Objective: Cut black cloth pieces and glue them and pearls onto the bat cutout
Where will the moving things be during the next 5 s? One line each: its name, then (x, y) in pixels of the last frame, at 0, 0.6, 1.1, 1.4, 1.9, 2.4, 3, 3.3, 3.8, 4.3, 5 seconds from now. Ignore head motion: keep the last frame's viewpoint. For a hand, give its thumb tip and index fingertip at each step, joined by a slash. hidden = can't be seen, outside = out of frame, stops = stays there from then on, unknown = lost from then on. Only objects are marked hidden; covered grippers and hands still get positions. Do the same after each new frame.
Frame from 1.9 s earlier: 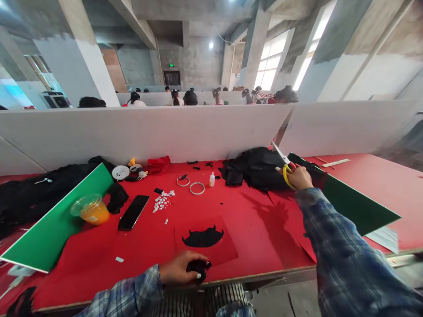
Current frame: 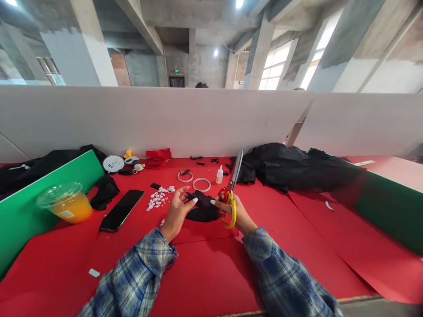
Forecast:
scissors with yellow and red handles: (230, 192) (224, 192) (226, 195) (233, 192) (222, 201) (217, 204) (221, 202) (222, 200) stops
black cloth piece: (202, 203) (196, 207) (199, 203) (197, 197) (189, 136) (191, 140) (206, 150) (207, 152) (209, 156) stops
left hand: (198, 198)/(189, 188) (194, 199)/(192, 188) (203, 205)/(196, 192) (198, 199)/(189, 188) (189, 143)/(178, 137) (196, 147)/(187, 140) (212, 159)/(204, 150) (214, 162)/(206, 153) (215, 163)/(207, 156) stops
right hand: (211, 200)/(222, 200) (208, 200)/(214, 202) (205, 203)/(216, 201) (216, 194)/(217, 200) (213, 205)/(210, 209) (217, 214)/(205, 207) (222, 208)/(207, 208) (225, 204)/(207, 209) (227, 200)/(209, 209) stops

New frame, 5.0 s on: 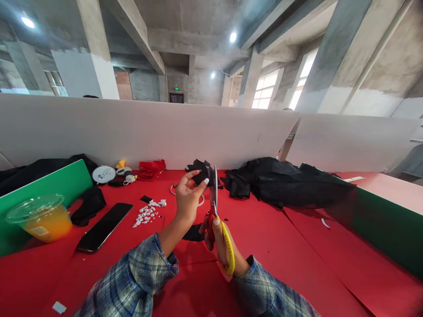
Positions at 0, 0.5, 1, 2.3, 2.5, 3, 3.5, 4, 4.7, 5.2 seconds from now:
black cloth piece: (201, 173) (200, 171) (199, 169) (199, 168) (199, 166) (198, 166) stops
left hand: (207, 179)/(199, 173) (206, 179)/(198, 172) (205, 179)/(198, 170) (205, 177)/(200, 167) (205, 178)/(200, 166) (203, 177)/(199, 165) (202, 177)/(199, 163) (200, 177)/(197, 163) stops
right hand: (216, 217)/(203, 230) (215, 217)/(201, 228) (214, 218)/(203, 230) (213, 220)/(207, 233) (212, 220)/(207, 234) (212, 220)/(208, 236) (212, 221)/(208, 237) stops

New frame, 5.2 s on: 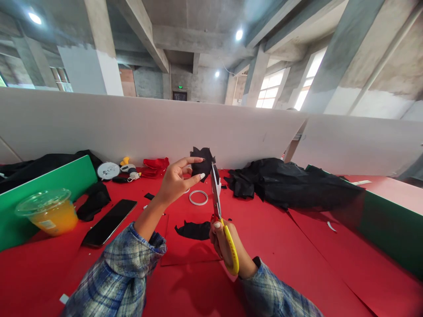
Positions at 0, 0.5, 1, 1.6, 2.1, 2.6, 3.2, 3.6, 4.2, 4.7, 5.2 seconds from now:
black cloth piece: (202, 163) (201, 162) (200, 162) (202, 165) (208, 173) (209, 173) (213, 177) stops
left hand: (204, 176)/(204, 161) (204, 175)/(203, 161) (204, 174)/(201, 159) (205, 176)/(203, 160) (212, 184)/(212, 167) (210, 184)/(212, 168) (214, 189)/(216, 172) (216, 188)/(217, 172) (213, 183)/(215, 171) stops
right hand: (214, 219)/(213, 239) (220, 222)/(209, 238) (222, 235)/(202, 227) (223, 226)/(201, 229) (224, 222)/(205, 230) (223, 219)/(210, 232) (225, 217)/(212, 232) (225, 215)/(213, 231) (222, 215)/(213, 231) (221, 214)/(213, 231) (219, 214)/(213, 232)

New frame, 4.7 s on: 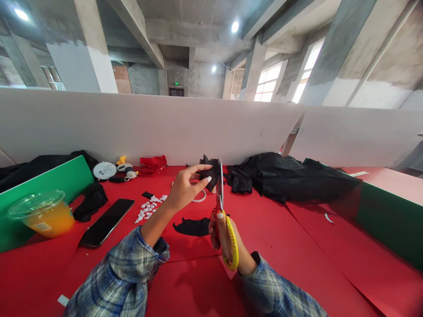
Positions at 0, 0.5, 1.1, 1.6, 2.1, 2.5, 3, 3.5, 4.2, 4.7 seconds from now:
scissors with yellow and red handles: (221, 211) (220, 211) (220, 211) (219, 211) (219, 211) (219, 212) (216, 214) (213, 217) (216, 214) (219, 211)
black cloth piece: (210, 173) (208, 172) (207, 172) (205, 170) (204, 170) (202, 170) (199, 169) (193, 160) (199, 169) (206, 174)
left hand: (208, 180)/(211, 167) (206, 178)/(210, 166) (205, 177)/(209, 166) (203, 177)/(209, 166) (200, 178)/(207, 166) (198, 178)/(206, 167) (196, 176)/(203, 166) (197, 170)/(196, 154) (200, 180)/(204, 163) (205, 185)/(212, 170)
right hand: (218, 210)/(211, 227) (215, 211)/(210, 228) (213, 212)/(210, 228) (213, 211)/(212, 228) (213, 211)/(212, 231) (213, 212)/(213, 232) (218, 222)/(205, 232) (210, 227)/(200, 227) (217, 218)/(203, 229) (219, 213)/(205, 226)

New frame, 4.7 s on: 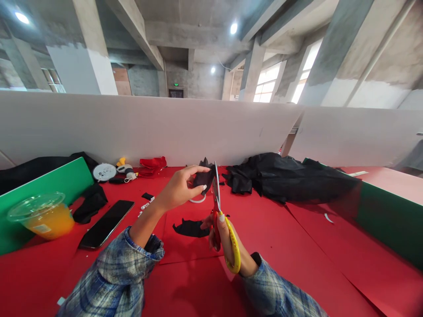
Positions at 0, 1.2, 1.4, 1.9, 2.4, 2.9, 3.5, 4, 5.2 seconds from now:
scissors with yellow and red handles: (219, 212) (221, 211) (221, 211) (221, 211) (221, 211) (251, 201) (270, 220) stops
black cloth piece: (205, 175) (207, 182) (207, 181) (205, 180) (204, 180) (199, 192) (175, 215) (175, 216) hidden
small black cloth scrap: hidden hidden hidden hidden (214, 237) (214, 237) (214, 237) (211, 237) (250, 210)
left hand: (204, 186)/(211, 171) (206, 191)/(215, 178) (204, 190)/(214, 178) (203, 189)/(212, 176) (202, 189)/(210, 176) (200, 199)/(203, 190) (180, 227)/(179, 210) (180, 226)/(179, 210) unknown
right hand: (219, 213)/(205, 227) (222, 207)/(213, 229) (221, 206)/(213, 229) (219, 207)/(213, 229) (218, 207)/(215, 229) (241, 201)/(248, 213) (216, 224)/(226, 203) (213, 245)/(206, 231) (246, 215)/(251, 209)

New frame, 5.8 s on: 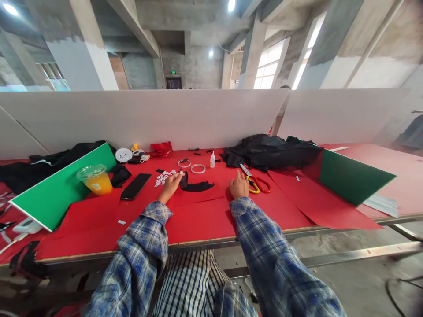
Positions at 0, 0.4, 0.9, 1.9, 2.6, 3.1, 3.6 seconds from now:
black cloth piece: (184, 180) (196, 174) (204, 178) (194, 170) (198, 178) (200, 172) (200, 164)
left hand: (183, 172)/(186, 176) (204, 177)/(198, 169) (218, 179)/(203, 169) (211, 173)/(195, 163) (203, 180)/(200, 167) (196, 173)/(190, 171) (195, 166)/(189, 163)
right hand: (230, 178)/(233, 170) (222, 166)/(210, 158) (231, 167)/(218, 162) (225, 168)/(210, 171) (207, 172)/(205, 171) (206, 174)/(207, 171) (253, 186)/(254, 190)

